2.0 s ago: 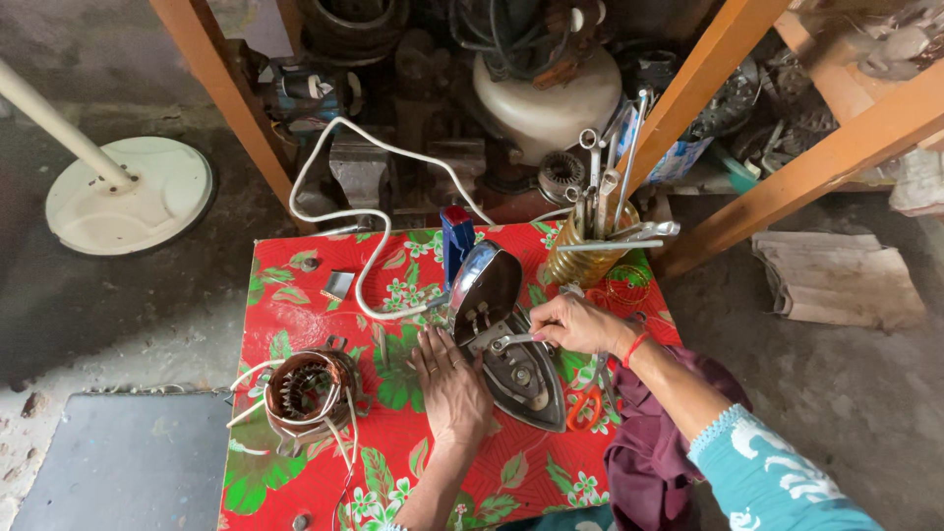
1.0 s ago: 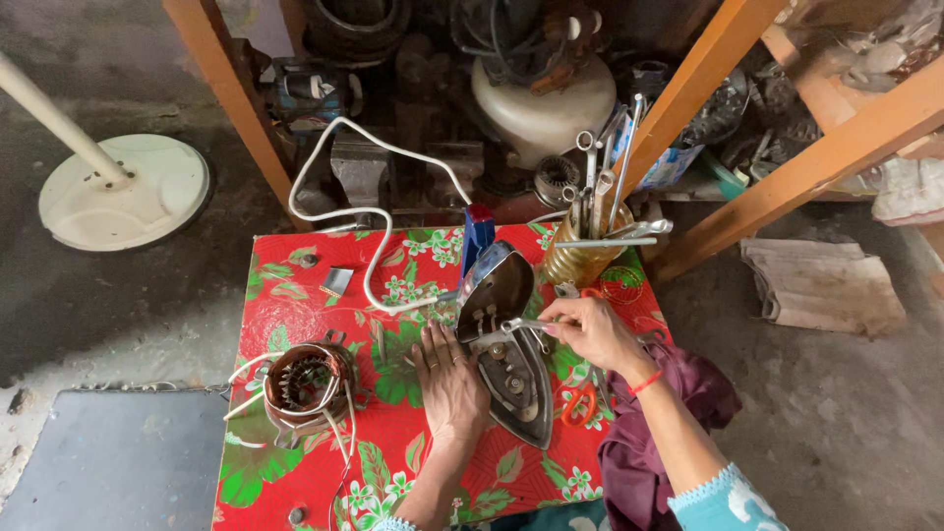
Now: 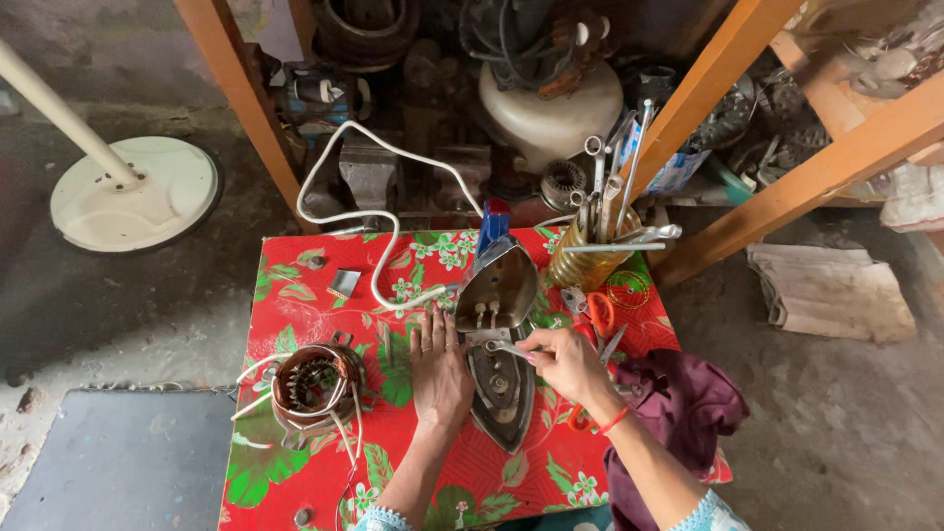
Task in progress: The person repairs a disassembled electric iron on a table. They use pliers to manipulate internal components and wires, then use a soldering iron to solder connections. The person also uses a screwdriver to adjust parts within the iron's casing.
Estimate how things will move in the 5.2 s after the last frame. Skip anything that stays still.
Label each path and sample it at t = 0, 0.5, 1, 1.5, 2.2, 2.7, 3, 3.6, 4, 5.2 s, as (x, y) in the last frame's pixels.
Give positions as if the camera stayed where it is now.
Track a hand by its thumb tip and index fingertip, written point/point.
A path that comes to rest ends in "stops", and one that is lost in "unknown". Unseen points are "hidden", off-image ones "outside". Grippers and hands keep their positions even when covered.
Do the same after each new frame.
silver ring wrench: (561, 367) (561, 359) (562, 346) (559, 315) (546, 382) (560, 329) (581, 311) (557, 372) (558, 370) (570, 397)
right hand: (532, 358)/(521, 346) (530, 352)/(522, 345) (529, 346)/(521, 341) (533, 327)/(518, 323) (526, 362)/(519, 348) (538, 334)/(521, 330) (556, 319)/(545, 311) (542, 359)/(530, 347) (532, 352)/(527, 346) (550, 385)/(544, 382)

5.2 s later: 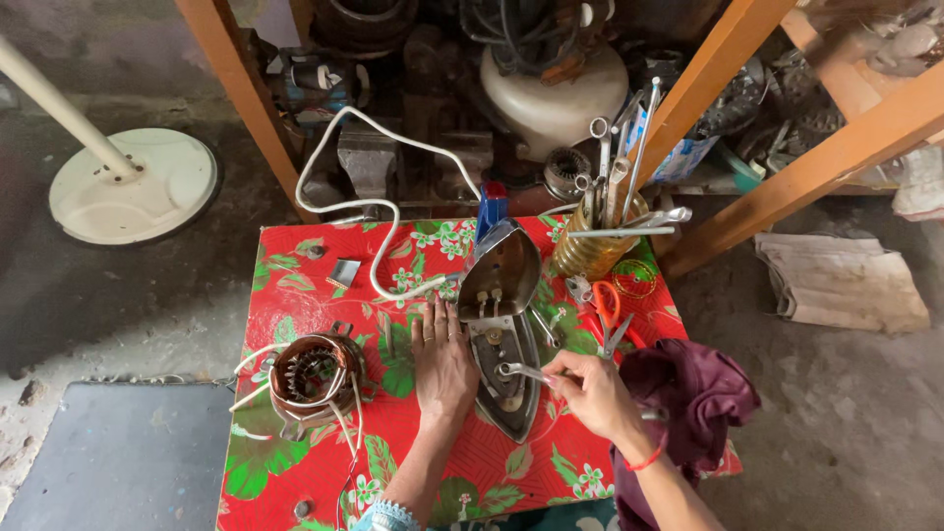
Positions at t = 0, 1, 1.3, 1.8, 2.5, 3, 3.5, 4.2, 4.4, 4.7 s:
silver ring wrench: (574, 391) (572, 395) (550, 317) (578, 387) (568, 334) (577, 346) (558, 362) (559, 302) (568, 316) (617, 327)
right hand: (553, 378)/(547, 375) (554, 380)/(547, 379) (534, 338)/(529, 337) (553, 375)/(548, 374) (541, 347)/(536, 345) (556, 336)/(551, 335) (533, 343)/(532, 341) (532, 315)/(529, 311) (538, 319)/(532, 315) (601, 313)/(599, 306)

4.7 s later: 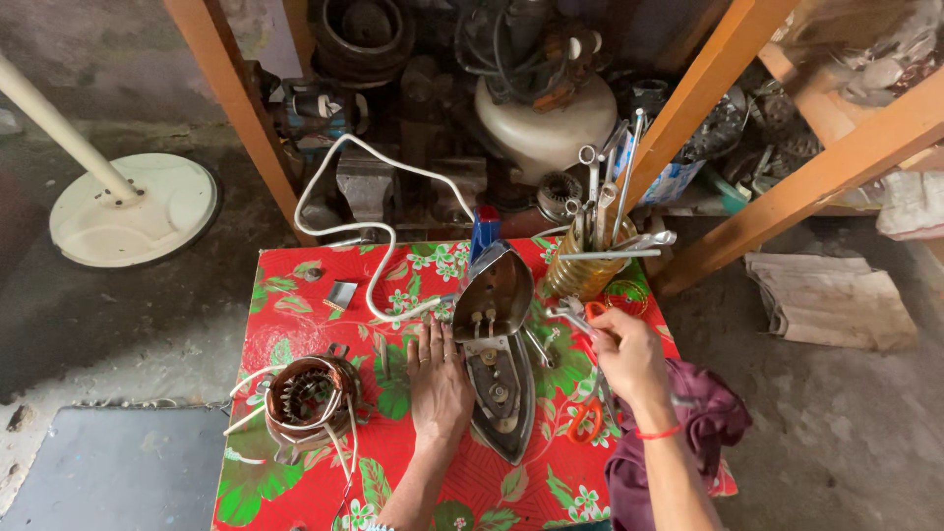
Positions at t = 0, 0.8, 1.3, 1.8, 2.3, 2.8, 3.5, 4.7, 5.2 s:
silver ring wrench: (608, 348) (563, 367) stops
right hand: (592, 335)/(590, 328) (480, 353)/(494, 355) (484, 353)/(491, 352) (481, 352)/(496, 352) (479, 353)/(497, 352) (479, 356)/(496, 354) (483, 357)/(490, 352) (477, 355)/(493, 351) (475, 355)/(494, 352)

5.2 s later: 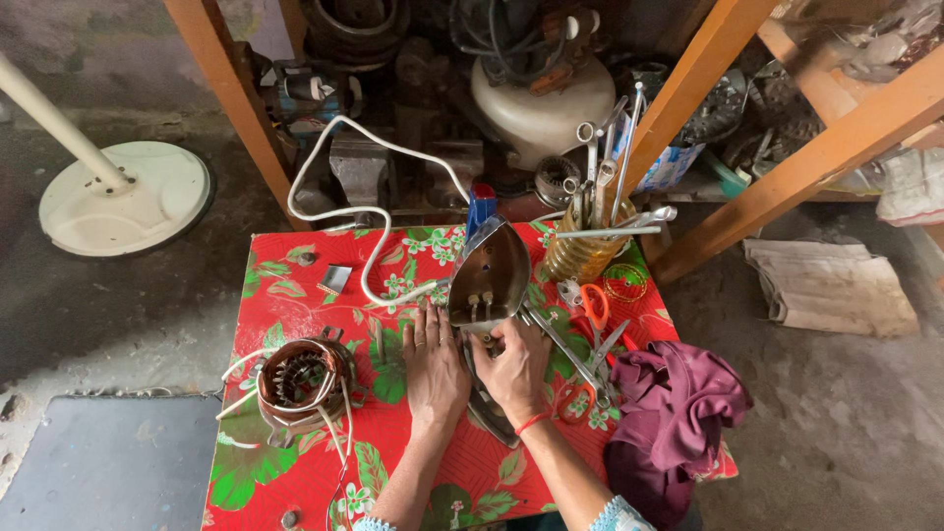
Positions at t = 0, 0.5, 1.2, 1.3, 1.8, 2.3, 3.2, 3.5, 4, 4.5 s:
right hand: (474, 338)/(494, 335) (475, 339)/(492, 334) (477, 336)/(494, 336) (479, 336)/(492, 337) (474, 336)/(493, 334) (482, 340)/(493, 341) (481, 356)/(488, 341) (485, 349)/(491, 326) (485, 343)/(490, 334) (481, 326)/(491, 325)

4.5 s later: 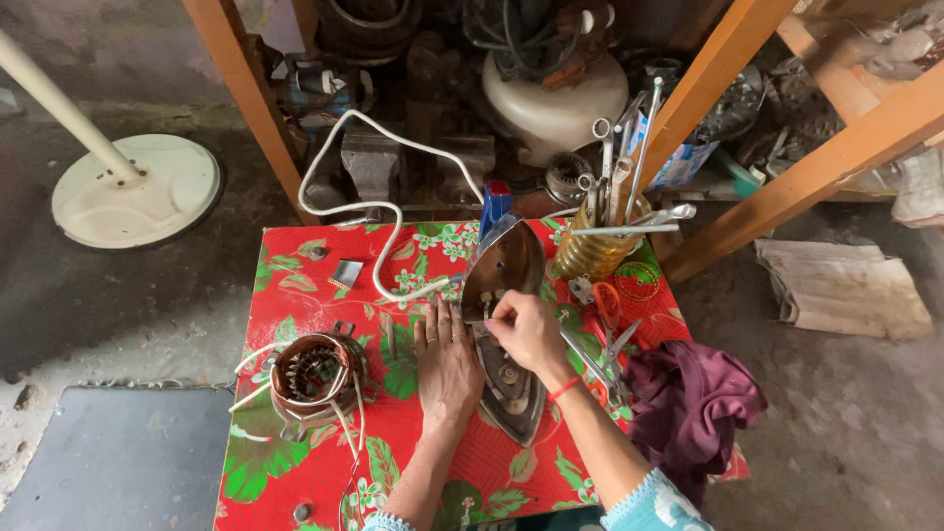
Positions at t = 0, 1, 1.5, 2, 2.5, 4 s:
right hand: (490, 321)/(500, 319) (497, 343)/(504, 324) stops

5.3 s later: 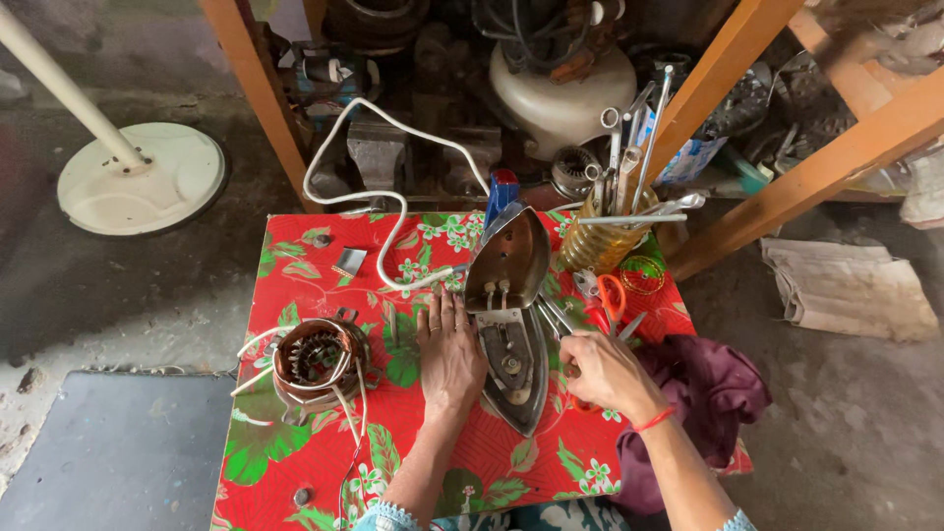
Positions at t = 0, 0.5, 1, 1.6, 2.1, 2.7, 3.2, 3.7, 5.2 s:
right hand: (571, 375)/(572, 359) (508, 363)/(521, 359) stops

